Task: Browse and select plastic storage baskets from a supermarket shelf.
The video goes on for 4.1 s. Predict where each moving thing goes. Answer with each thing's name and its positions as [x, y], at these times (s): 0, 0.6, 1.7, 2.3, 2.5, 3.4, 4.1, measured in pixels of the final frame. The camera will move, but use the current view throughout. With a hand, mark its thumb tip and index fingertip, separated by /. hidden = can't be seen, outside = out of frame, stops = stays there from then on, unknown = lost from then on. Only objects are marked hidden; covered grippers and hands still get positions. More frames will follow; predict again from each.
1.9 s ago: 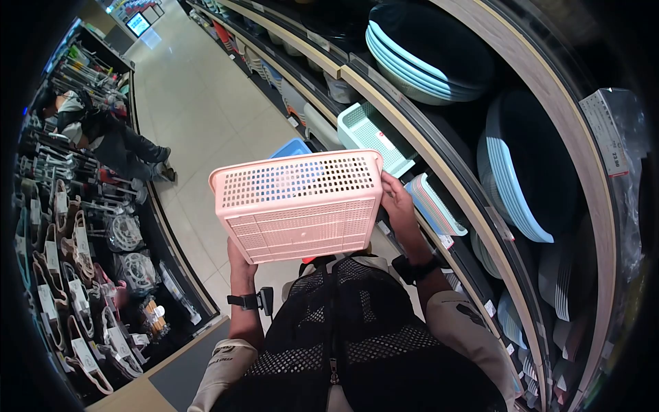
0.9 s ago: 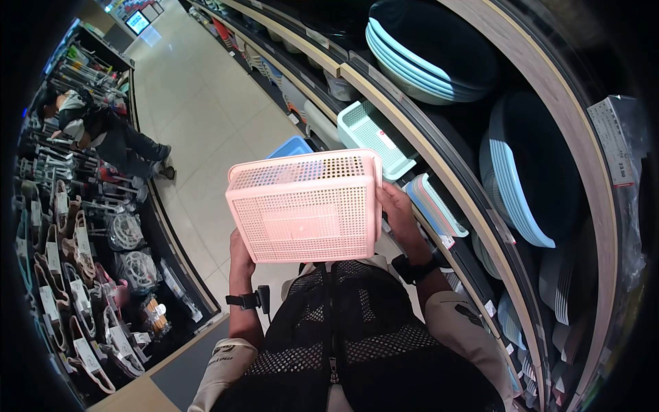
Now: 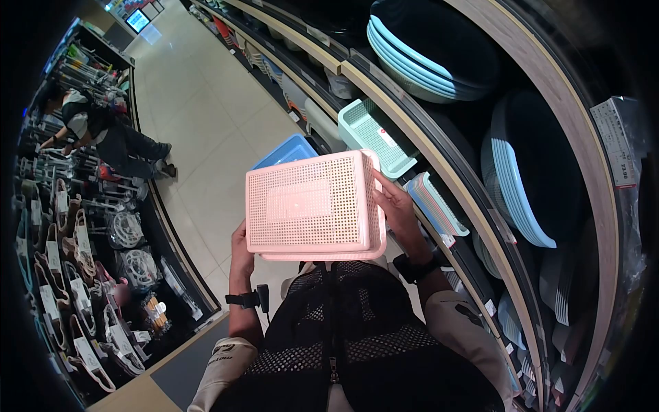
pink perforated plastic basket: [313, 205] [304, 215] [262, 205] [237, 187] [236, 178] [248, 139] [256, 145]
left hand: [260, 226]/[262, 215] [238, 230]/[250, 225] [230, 220]/[251, 232] [260, 237]/[260, 231] [254, 230]/[254, 226] [260, 186]/[255, 185] [262, 192]/[253, 192]
right hand: [374, 193]/[372, 171] [381, 198]/[372, 183] [365, 209]/[378, 215] [345, 206]/[355, 206] [340, 204]/[343, 196] [360, 235]/[365, 226] [355, 235]/[360, 224]

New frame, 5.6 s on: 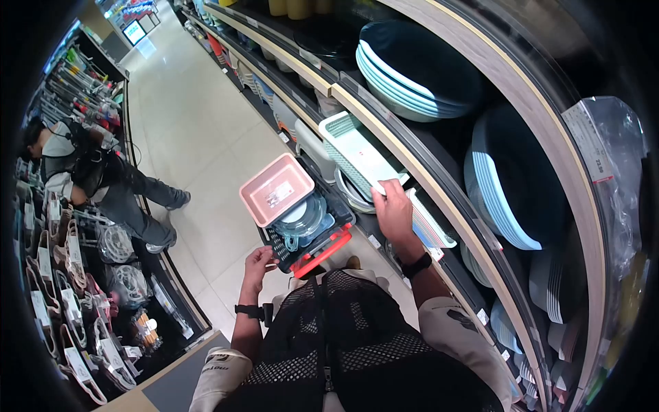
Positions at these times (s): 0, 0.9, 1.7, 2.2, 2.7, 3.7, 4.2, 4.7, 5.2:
mint green perforated plastic basket: [362, 152] [336, 189] [307, 219] [301, 230] [305, 234] [306, 244] [308, 247] [317, 257] [308, 259]
left hand: [270, 251]/[271, 248] [294, 220]/[289, 205] [253, 248]/[258, 235] [227, 239]/[244, 232] [223, 233]/[251, 225] [217, 237]/[249, 226] [218, 236]/[251, 229] [225, 234]/[245, 218] [224, 236]/[254, 234]
right hand: [373, 192]/[378, 186] [330, 267]/[319, 252] [376, 218]/[371, 210] [374, 218]/[368, 221] [378, 219]/[372, 226] [378, 215]/[364, 225] [381, 215]/[371, 230] [387, 216]/[378, 210] [383, 222]/[370, 219]

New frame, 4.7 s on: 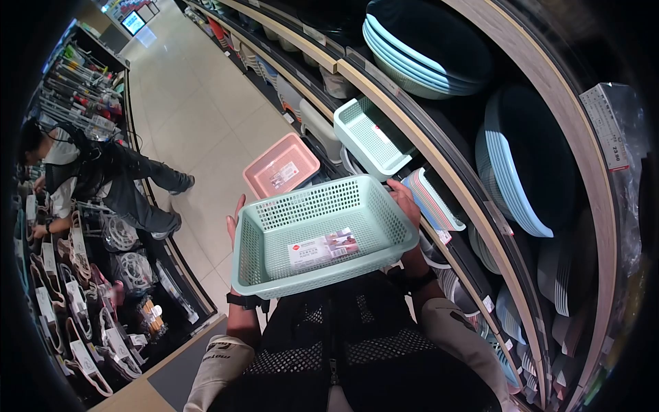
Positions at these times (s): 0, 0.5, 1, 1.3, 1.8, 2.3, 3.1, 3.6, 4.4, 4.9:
mint green perforated plastic basket: [322, 238] [314, 241] [303, 214] [297, 201] [271, 178] [275, 185] [282, 196] [269, 188] [268, 184] [268, 159]
left hand: [227, 216]/[248, 198] [226, 217]/[258, 215] [238, 229]/[242, 220] [229, 221]/[232, 211] [217, 214]/[225, 209] [201, 213]/[221, 201] [238, 219]/[238, 213] [238, 218]/[236, 209] [245, 215]/[248, 214] [246, 184]/[247, 185]
right hand: [395, 196]/[386, 189] [392, 202]/[378, 199] [383, 198]/[374, 198] [379, 191]/[370, 193] [355, 180]/[351, 164] [353, 183]/[344, 161] [351, 178]/[353, 170] [340, 173]/[339, 147] [320, 185]/[322, 157] [346, 205]/[350, 186]

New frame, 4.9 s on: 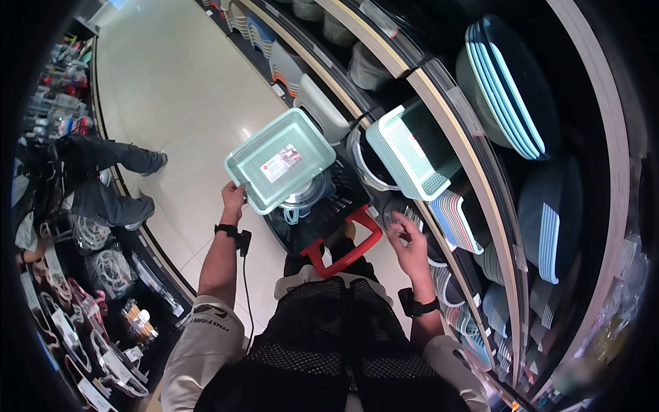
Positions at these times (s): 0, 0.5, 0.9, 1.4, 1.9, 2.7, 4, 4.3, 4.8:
mint green perforated plastic basket: [280, 162] [284, 159] [298, 175] stops
mint green perforated plastic basket: [416, 151] [416, 151] [416, 151] [415, 152] [428, 153] [399, 191] [353, 237] [368, 245] [371, 251]
left hand: [243, 183]/[245, 183] [249, 179]/[247, 176] [280, 205]/[279, 201] [304, 233]/[305, 227] [319, 252]/[318, 245] [368, 235]/[354, 209] [271, 260]/[289, 245] [294, 264]/[300, 240] [292, 265]/[296, 239]
right hand: [387, 234]/[394, 214] [401, 244]/[407, 227] [421, 217]/[435, 199] [425, 203]/[430, 195] [448, 207]/[451, 199] [410, 290]/[408, 268] [435, 224]/[427, 224] [447, 228]/[439, 232] [457, 233]/[446, 245]

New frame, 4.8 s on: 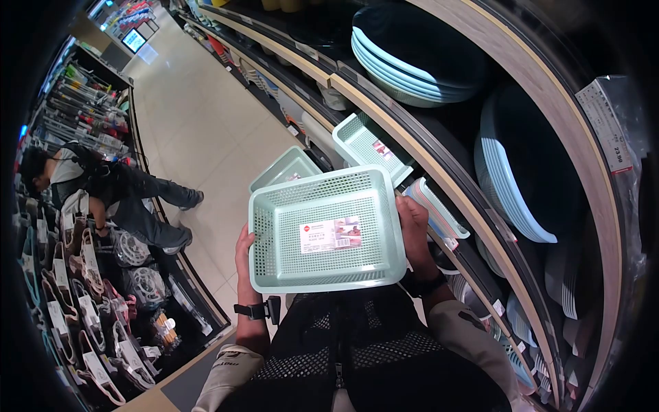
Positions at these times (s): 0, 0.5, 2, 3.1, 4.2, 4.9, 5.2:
mint green perforated plastic basket: [326, 231] [326, 234] [326, 250] [310, 221] [312, 219] [315, 226] [315, 228]
left hand: [252, 233]/[260, 218] [237, 235]/[249, 218] [250, 237]/[253, 234] [246, 231]/[258, 226] [239, 223]/[257, 219] [241, 227]/[264, 229] [241, 229]/[268, 231]
right hand: [397, 198]/[390, 214] [396, 200]/[389, 212] [397, 206]/[384, 198] [386, 210]/[382, 213] [381, 219]/[373, 199] [381, 226]/[373, 200] [378, 221]/[372, 200]

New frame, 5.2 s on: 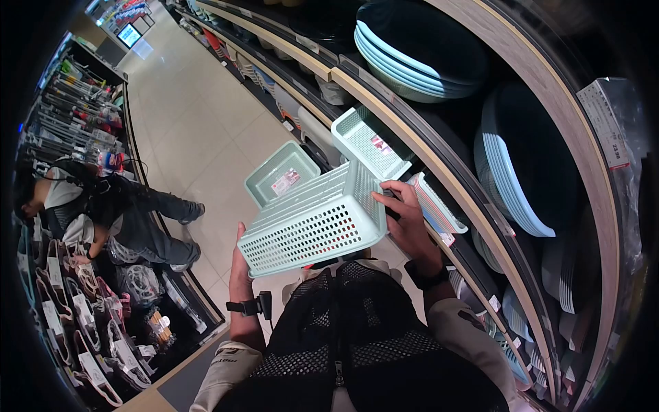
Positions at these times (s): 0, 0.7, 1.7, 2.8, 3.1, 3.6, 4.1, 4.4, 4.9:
mint green perforated plastic basket: [314, 221] [314, 223] [323, 219] [276, 255] [261, 235] [273, 221] [308, 224] [312, 217] [285, 209]
left hand: [239, 223]/[266, 225] [230, 227]/[260, 223] [273, 241]/[273, 221] [241, 232]/[249, 229] [235, 228]/[243, 225] [228, 225]/[234, 220] [259, 247]/[265, 239] [275, 253]/[277, 244] [253, 249]/[257, 246]
right hand: [378, 215]/[373, 193] [378, 208]/[382, 206] [390, 192]/[392, 202] [296, 230]/[286, 225] [290, 228]/[283, 212] [319, 213]/[323, 207] [360, 205]/[363, 189] [355, 210]/[364, 175] [365, 229]/[361, 208]

